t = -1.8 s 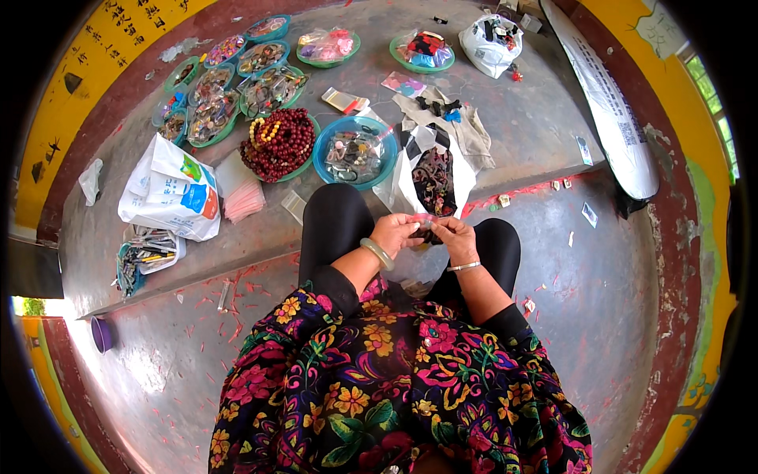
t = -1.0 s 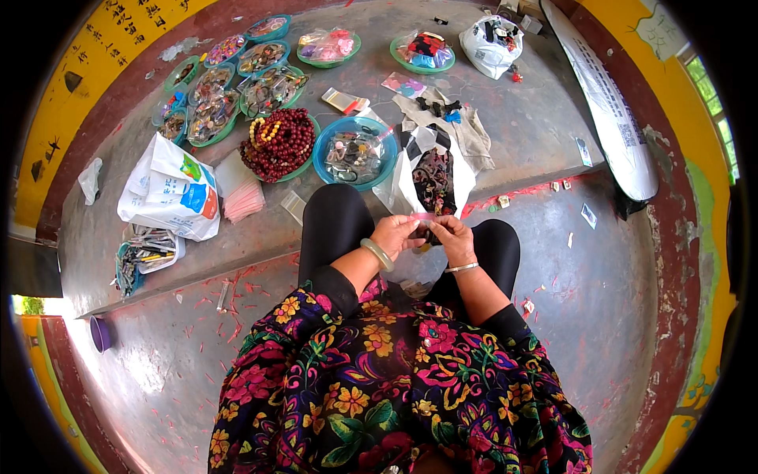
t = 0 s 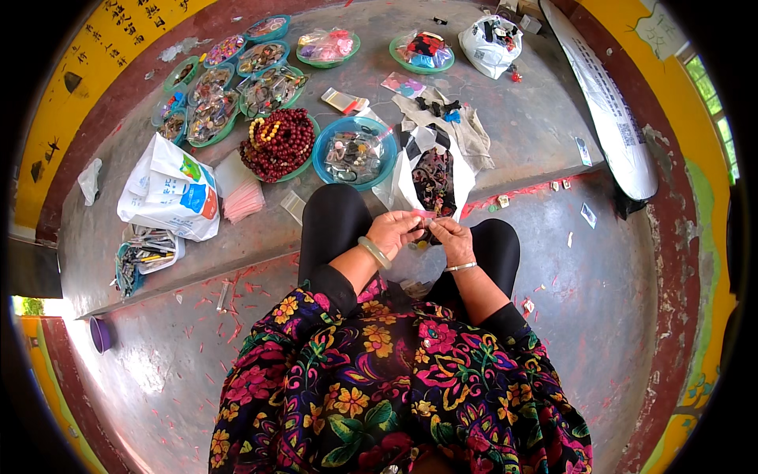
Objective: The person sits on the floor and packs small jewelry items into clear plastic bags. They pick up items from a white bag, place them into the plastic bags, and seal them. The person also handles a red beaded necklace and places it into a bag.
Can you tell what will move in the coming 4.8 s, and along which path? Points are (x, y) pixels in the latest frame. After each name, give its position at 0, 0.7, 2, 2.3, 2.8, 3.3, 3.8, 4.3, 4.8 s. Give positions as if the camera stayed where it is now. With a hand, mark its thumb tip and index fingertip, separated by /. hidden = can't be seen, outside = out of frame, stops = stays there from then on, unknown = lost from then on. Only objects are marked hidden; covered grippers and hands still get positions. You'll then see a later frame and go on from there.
small clear bag containing dark jewelry: (423, 232) (423, 233) (420, 239) (415, 243) (413, 247) (411, 248) (416, 243) stops
left hand: (414, 217)/(421, 218) (413, 219)/(420, 218) (420, 235)/(424, 236) (414, 242)/(416, 240) (409, 245)/(410, 245) (409, 245)/(410, 246) (414, 241)/(416, 239) stops
right hand: (431, 226)/(429, 226) (432, 226)/(432, 220) (428, 231)/(428, 228) (423, 240)/(424, 240) (420, 245)/(424, 243) (418, 244)/(423, 243) (424, 239)/(426, 237) stops

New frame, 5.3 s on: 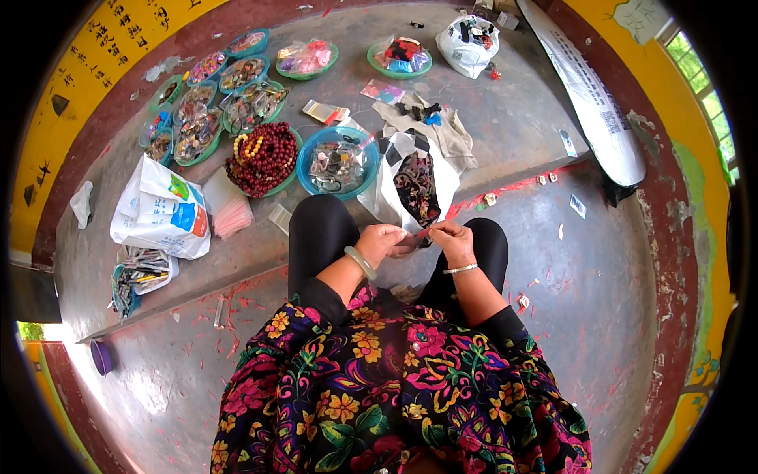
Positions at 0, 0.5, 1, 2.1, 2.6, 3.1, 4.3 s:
thin red adhesive backing strip: (423, 232) (473, 230) (537, 282) hidden hidden hidden hidden
right hand: (431, 232)/(429, 232) (484, 232)/(482, 231) (530, 286)/(537, 288) (528, 298)/(537, 293) (538, 293)/(537, 290) (537, 293)/(544, 286) (422, 239)/(421, 235)

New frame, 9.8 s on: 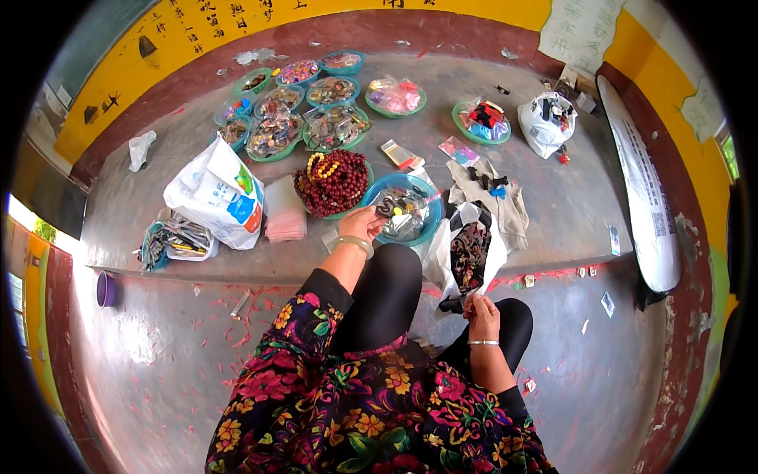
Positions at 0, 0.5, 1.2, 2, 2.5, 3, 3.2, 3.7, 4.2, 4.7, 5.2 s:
stack of clear plastic bags with red strips: (330, 239) (330, 239) (337, 248) (335, 243) (449, 307) (445, 319) stops
left hand: (372, 207)/(376, 207) (354, 235)/(359, 239) (340, 253)/(328, 257) (341, 250)/(341, 245) (445, 315)/(451, 309) (448, 318)/(454, 315) (448, 315)/(453, 316) (441, 315)/(440, 319) (443, 313)/(447, 314) (446, 315)/(450, 313) (447, 319)/(455, 315)
right hand: (478, 295)/(472, 302) (475, 296)/(468, 303) (470, 297)/(464, 303) (463, 300)/(457, 308) (479, 295)/(467, 301) (460, 302)/(459, 302) (457, 302)/(458, 306) (465, 302)/(468, 298) (464, 304)/(468, 300) (458, 306)/(463, 305) (462, 306)/(465, 305)

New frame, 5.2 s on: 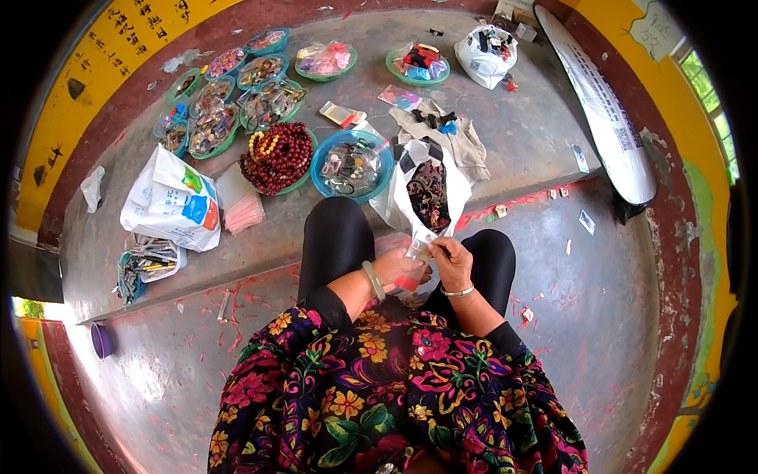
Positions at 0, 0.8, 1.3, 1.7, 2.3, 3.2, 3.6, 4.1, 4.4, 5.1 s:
stack of clear plastic bags with red strips: (413, 263) (404, 255) (278, 243) (287, 224) stops
single clear plastic bag with red strip: hidden (444, 235) (443, 235) (441, 238) (436, 241) (424, 242) stops
left hand: (422, 263)/(429, 257) (410, 259)/(416, 256) (282, 242)/(282, 240) (285, 211)/(277, 205) (427, 253)/(435, 245) (416, 244)/(416, 247) (418, 245)/(419, 244) (422, 249)/(423, 245) (422, 248)/(423, 240) (413, 245)/(417, 243)
right hand: (433, 247)/(437, 245) (463, 228)/(463, 229) (460, 229)/(458, 232) (452, 232)/(453, 236) (436, 247)/(434, 253) (427, 252)/(425, 253) (428, 252)/(428, 253) stops

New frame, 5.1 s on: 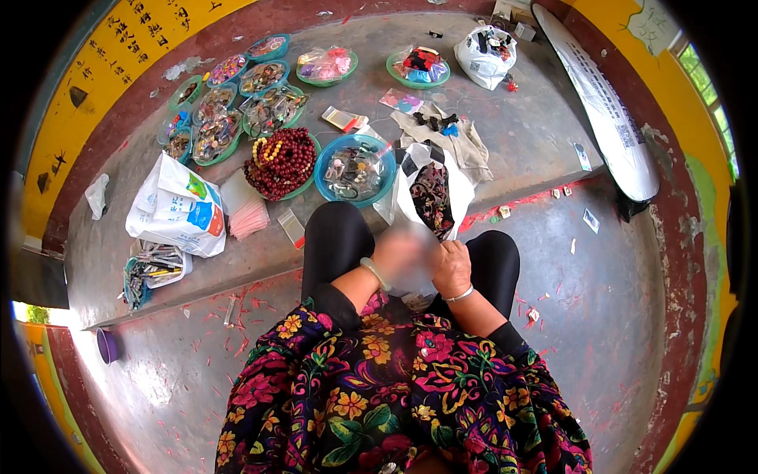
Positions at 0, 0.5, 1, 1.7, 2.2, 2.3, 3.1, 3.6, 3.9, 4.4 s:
single clear plastic bag with red strip: (427, 248) (426, 249) (418, 255) (412, 271) (415, 273) stops
left hand: (417, 247)/(422, 246) (414, 248)/(416, 248) (419, 263)/(418, 261) (407, 280)/(406, 280) (411, 280)/(408, 281) (410, 280)/(409, 282) (414, 278)/(414, 278) stops
right hand: (431, 256)/(436, 256) (432, 253)/(440, 237) (426, 260)/(425, 256) (420, 278)/(420, 274) (422, 276)/(423, 273) (422, 275)/(423, 272) (423, 280)/(429, 276) stops

